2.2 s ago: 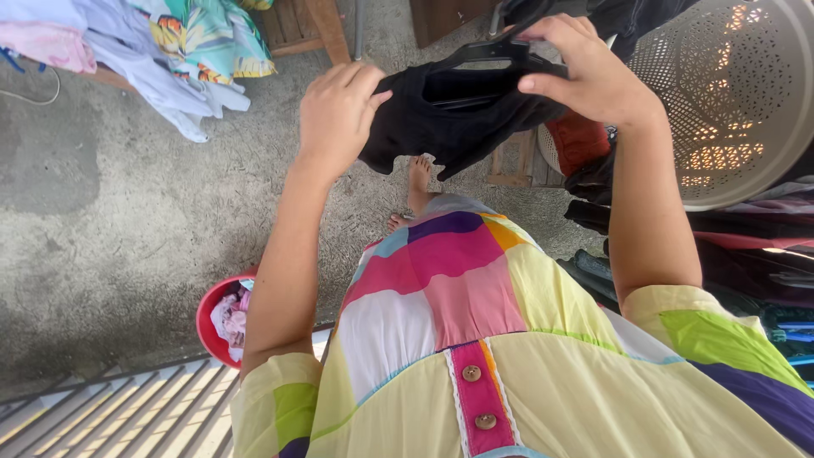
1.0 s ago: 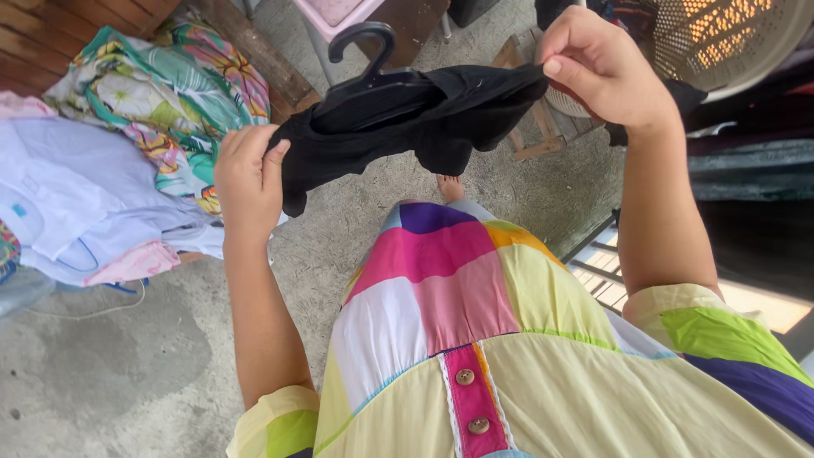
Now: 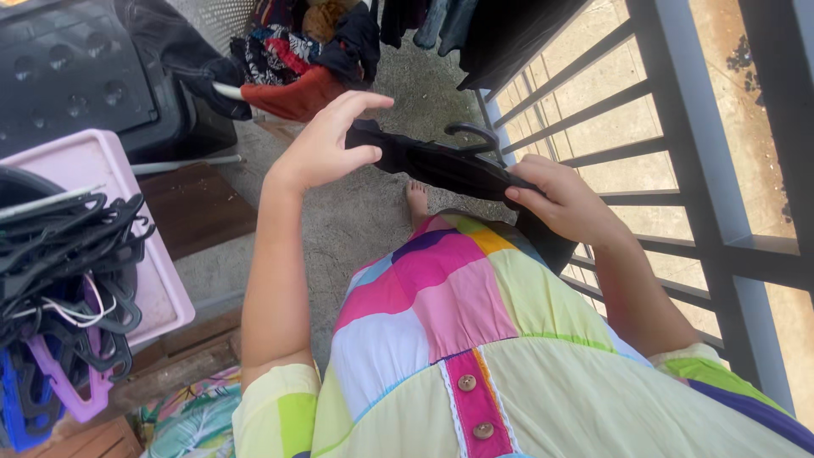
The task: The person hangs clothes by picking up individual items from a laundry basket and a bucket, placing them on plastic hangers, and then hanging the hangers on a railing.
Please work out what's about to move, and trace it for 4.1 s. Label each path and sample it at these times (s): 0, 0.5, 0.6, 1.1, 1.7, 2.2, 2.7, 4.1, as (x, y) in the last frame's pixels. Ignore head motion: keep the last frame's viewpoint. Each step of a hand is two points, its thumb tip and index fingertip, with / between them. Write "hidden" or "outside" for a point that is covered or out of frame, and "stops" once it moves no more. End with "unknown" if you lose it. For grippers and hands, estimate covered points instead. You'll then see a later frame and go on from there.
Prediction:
black garment on a black hanger: (445, 165) (586, 100) (595, 85) outside outside stops
right hand: (508, 197)/(508, 187) (644, 88)/(639, 87) (655, 49)/(652, 48) outside outside outside (358, 59)/(365, 53) outside

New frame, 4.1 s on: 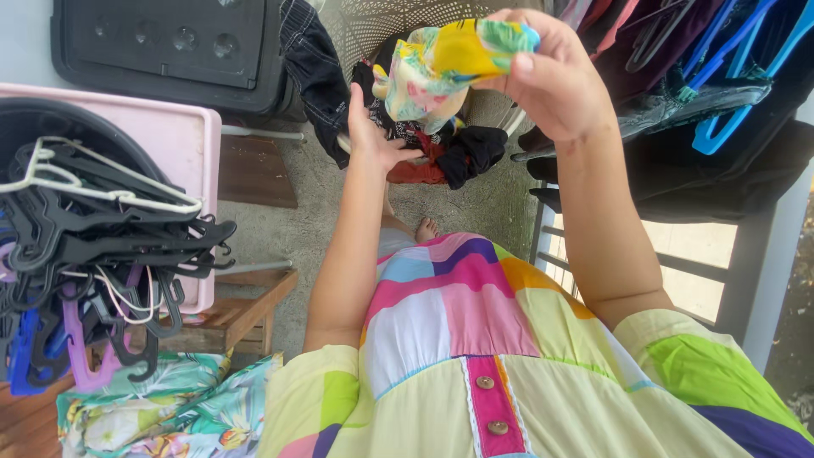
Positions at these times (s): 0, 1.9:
yellow tropical-print shorts: (439, 70) outside
left hand: (389, 80)/(391, 74) outside
right hand: (515, 59)/(493, 39) outside

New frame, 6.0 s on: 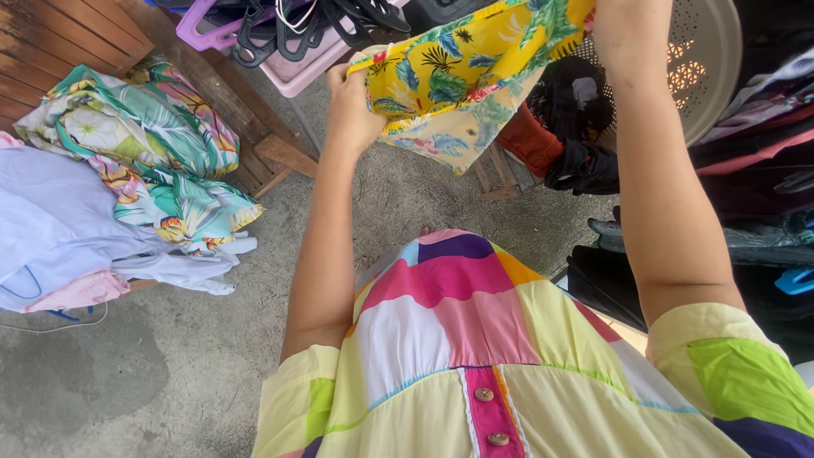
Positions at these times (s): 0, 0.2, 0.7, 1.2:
yellow tropical-print shorts: (464, 83) (452, 81) (298, 107) (303, 79)
left hand: (375, 110)/(373, 69) (340, 111)/(360, 84) (320, 115)/(336, 91) (289, 95)/(309, 80)
right hand: outside (574, 4)/(559, 4) outside outside

